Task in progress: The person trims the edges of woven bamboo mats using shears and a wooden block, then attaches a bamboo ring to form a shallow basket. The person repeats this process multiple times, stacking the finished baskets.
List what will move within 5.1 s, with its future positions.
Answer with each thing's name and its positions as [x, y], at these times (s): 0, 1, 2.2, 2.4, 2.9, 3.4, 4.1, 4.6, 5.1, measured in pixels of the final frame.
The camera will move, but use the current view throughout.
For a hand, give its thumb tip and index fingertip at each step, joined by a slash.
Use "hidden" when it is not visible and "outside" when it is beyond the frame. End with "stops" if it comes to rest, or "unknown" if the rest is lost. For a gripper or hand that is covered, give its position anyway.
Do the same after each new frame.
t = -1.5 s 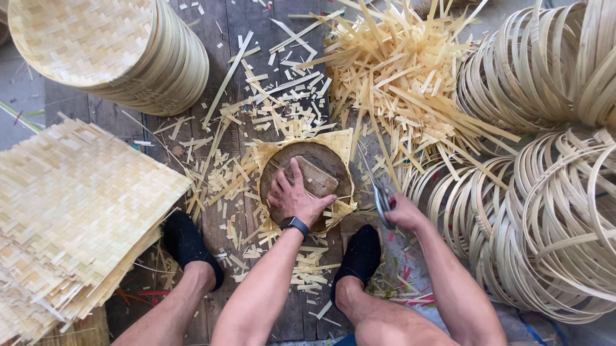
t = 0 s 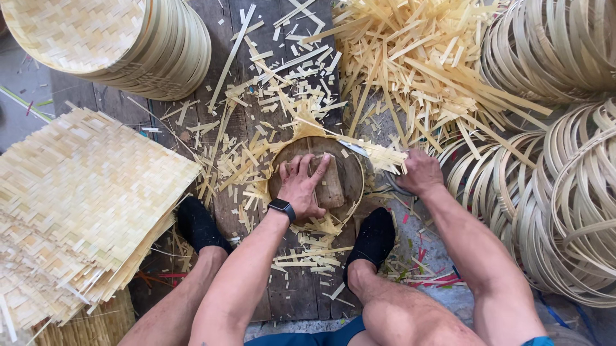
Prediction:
metal shears: [383, 161] [371, 158] [368, 154] [362, 156] [358, 154] [351, 154] [361, 159] [355, 155] [388, 121]
round wooden mold block: [316, 181] [309, 184] [305, 186] [306, 187] [301, 187] [303, 188] [297, 189] [297, 190] [300, 193]
round woven bamboo basket: [316, 182] [309, 184] [305, 186] [306, 187] [301, 187] [303, 188] [297, 189] [297, 190] [300, 193]
trimmed bamboo mat offcut: [385, 159] [373, 153] [393, 161] [400, 166] [403, 173] [405, 169] [411, 169] [412, 175] [422, 160]
left hand: [321, 217]/[328, 155] [328, 210]/[300, 153] [329, 212]/[307, 156] [325, 214]/[312, 157] [327, 182]/[273, 166] [329, 201]/[296, 157] [321, 209]/[276, 157] [309, 221]/[296, 159] [309, 226]/[311, 164]
right hand: [395, 171]/[402, 158] [379, 164]/[393, 150] [383, 161]/[387, 149] [371, 166]/[380, 147] [366, 167]/[374, 148] [364, 167]/[369, 141] [371, 154]/[377, 150] [362, 163]/[372, 144] [383, 131]/[392, 125]

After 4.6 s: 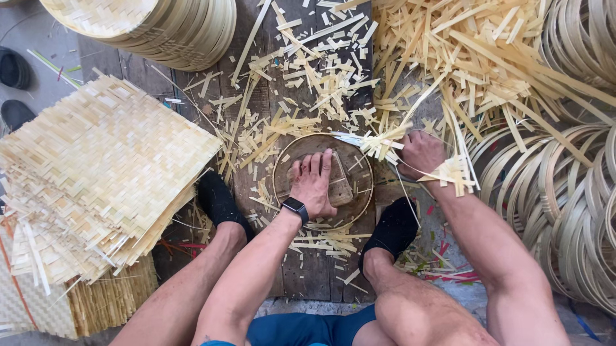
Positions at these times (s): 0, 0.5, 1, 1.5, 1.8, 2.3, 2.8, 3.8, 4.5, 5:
metal shears: [389, 147] [431, 112] [436, 133] stops
round wooden mold block: [323, 181] [327, 185] [338, 185] [338, 185] [338, 185] [336, 187] [337, 167] [337, 167] [354, 155] [366, 170]
round woven bamboo basket: [323, 181] [327, 185] [338, 183] [338, 183] [338, 183] [337, 185] [338, 166] [334, 170] [338, 139] [254, 143]
trimmed bamboo mat offcut: [450, 173] [465, 157] [411, 196] [419, 188] outside [579, 95] stops
left hand: [334, 214]/[326, 149] [333, 220]/[341, 155] [341, 141]/[337, 131] [342, 140]/[337, 130] [291, 159]/[286, 163] [295, 172]/[287, 170] [303, 201]/[301, 203] [304, 193]/[295, 194] [319, 176]/[313, 151] [188, 146]/[216, 142]
right hand: [396, 157]/[409, 137] [424, 123]/[434, 118] [387, 174]/[394, 167] [378, 171]/[384, 167] [545, 6]/[493, 18] [380, 190]/[384, 186] [383, 182]/[385, 183] [330, 188]/[381, 143] [355, 179]/[367, 147] [394, 196]/[369, 172]

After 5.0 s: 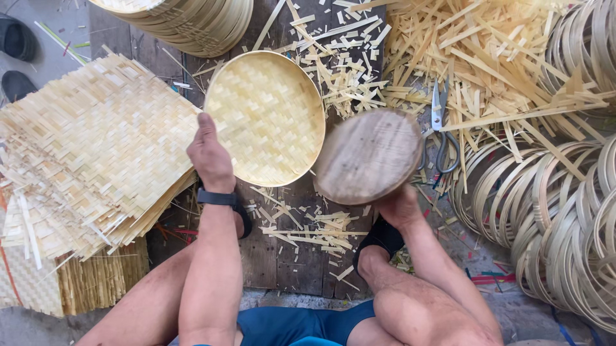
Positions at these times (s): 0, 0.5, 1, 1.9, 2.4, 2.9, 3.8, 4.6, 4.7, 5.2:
round wooden mold block: [370, 157] [345, 152] [345, 152] [345, 152] [345, 152] [345, 152] [345, 152] hidden hidden hidden
round woven bamboo basket: [265, 119] [319, 154] [336, 153] [276, 15] outside outside outside stops
square woven bamboo mat: [111, 133] [111, 133] [111, 133] [111, 133] [111, 133] [111, 133] [126, 121] [342, 147] [342, 146] [332, 145]
left hand: [201, 116]/[225, 117] [258, 147]/[269, 144] [276, 150]/[287, 147] [239, 90]/[253, 82] [140, 4]/outside [144, 8]/outside [155, 156]/[155, 158] [289, 156]/[276, 148] [289, 156]/[284, 151] [284, 154]/[265, 144]
right hand: [398, 179]/[373, 158] [391, 169]/[397, 175] [423, 141]/[422, 143] [386, 203]/[388, 199] [387, 204]/[388, 197] [387, 205]/[387, 198] [378, 186]/[373, 201] [388, 162]/[394, 156] [390, 160]/[395, 155] outside

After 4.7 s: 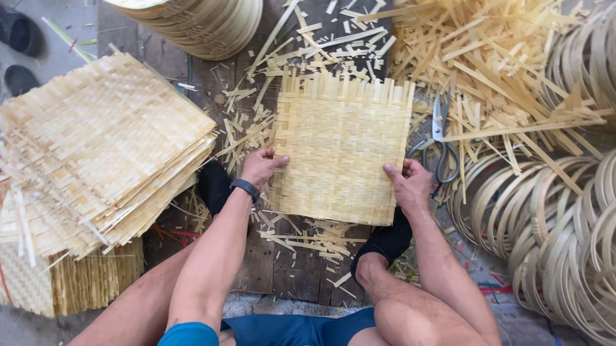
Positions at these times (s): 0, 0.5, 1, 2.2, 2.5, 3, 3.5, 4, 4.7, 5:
thin bamboo ring: hidden hidden outside [381, 216] [362, 211] [361, 204] [344, 155] [345, 146] stops
left hand: [288, 158]/[283, 153] [283, 155]/[264, 144] [281, 143]/[262, 127] [298, 157]/[303, 180] [269, 147]/[287, 157] [284, 122]/[275, 151] [288, 138]/[285, 135] [293, 138]/[288, 134] [293, 138]/[288, 137] [294, 142]/[289, 141]
right hand: [387, 166]/[392, 162] outside outside [496, 135]/[473, 168] [487, 160]/[446, 170] [461, 155]/[439, 182] [399, 154]/[405, 139] [398, 149]/[404, 143] stops

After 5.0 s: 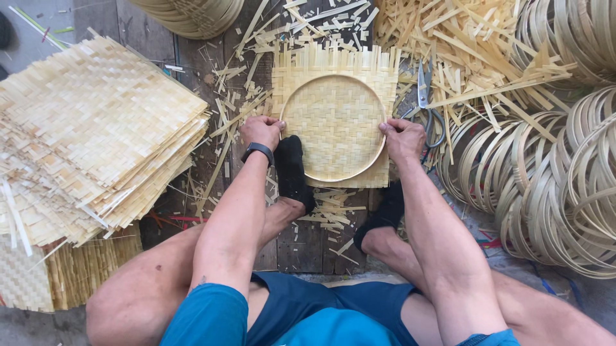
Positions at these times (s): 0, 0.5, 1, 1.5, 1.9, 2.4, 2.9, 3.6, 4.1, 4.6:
square woven bamboo mat: [333, 119] [333, 119] [337, 101] [343, 100] [334, 113] [333, 121] [334, 128] [332, 128] [331, 121] [330, 131]
thin bamboo ring: [333, 128] [334, 129] [335, 109] [339, 109] [334, 114] [332, 122] [334, 128] [332, 128] [331, 122] [330, 133]
left hand: [282, 124]/[277, 124] [283, 125]/[276, 124] [329, 61]/[327, 63] [332, 58]/[330, 58] [331, 58]/[323, 72] [332, 67]/[322, 78] [330, 71]/[323, 81] [286, 98]/[280, 120] [279, 107]/[278, 128] [275, 115]/[272, 125]
right hand: [382, 125]/[391, 119] [382, 127]/[389, 122] [302, 163]/[305, 127] [301, 156]/[304, 130] [346, 60]/[346, 60] [370, 75]/[367, 92] [369, 78]/[366, 98] [286, 82]/[310, 87] [300, 168]/[297, 130] [301, 179]/[299, 149]

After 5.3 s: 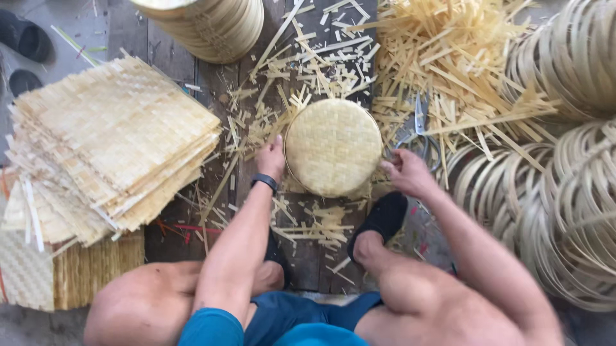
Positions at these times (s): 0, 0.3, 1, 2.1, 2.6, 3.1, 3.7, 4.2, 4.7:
metal shears: [420, 130] [420, 130] [420, 130] [412, 132] [419, 177] [384, 149] [385, 143] [381, 141] [375, 135]
square woven bamboo mat: [333, 147] [336, 133] [329, 137] [336, 137] [334, 136] [336, 138] [336, 143] stops
thin bamboo ring: [333, 148] [336, 134] [329, 141] [336, 139] [334, 139] [336, 140] [336, 143] stops
left hand: [278, 134]/[279, 142] [270, 124]/[281, 128] [283, 128]/[280, 128] [362, 146]/[320, 118] [356, 153]/[330, 104] [352, 161]/[332, 107] [339, 175]/[348, 116] [360, 159]/[319, 118] [348, 176]/[338, 122]
right hand: [381, 165]/[392, 152] [383, 134]/[386, 139] [323, 162]/[360, 115] [403, 152]/[428, 138] [406, 185]/[421, 189] [390, 155]/[404, 152] [393, 145]/[408, 142] [391, 148]/[405, 138] [387, 139]/[404, 133]

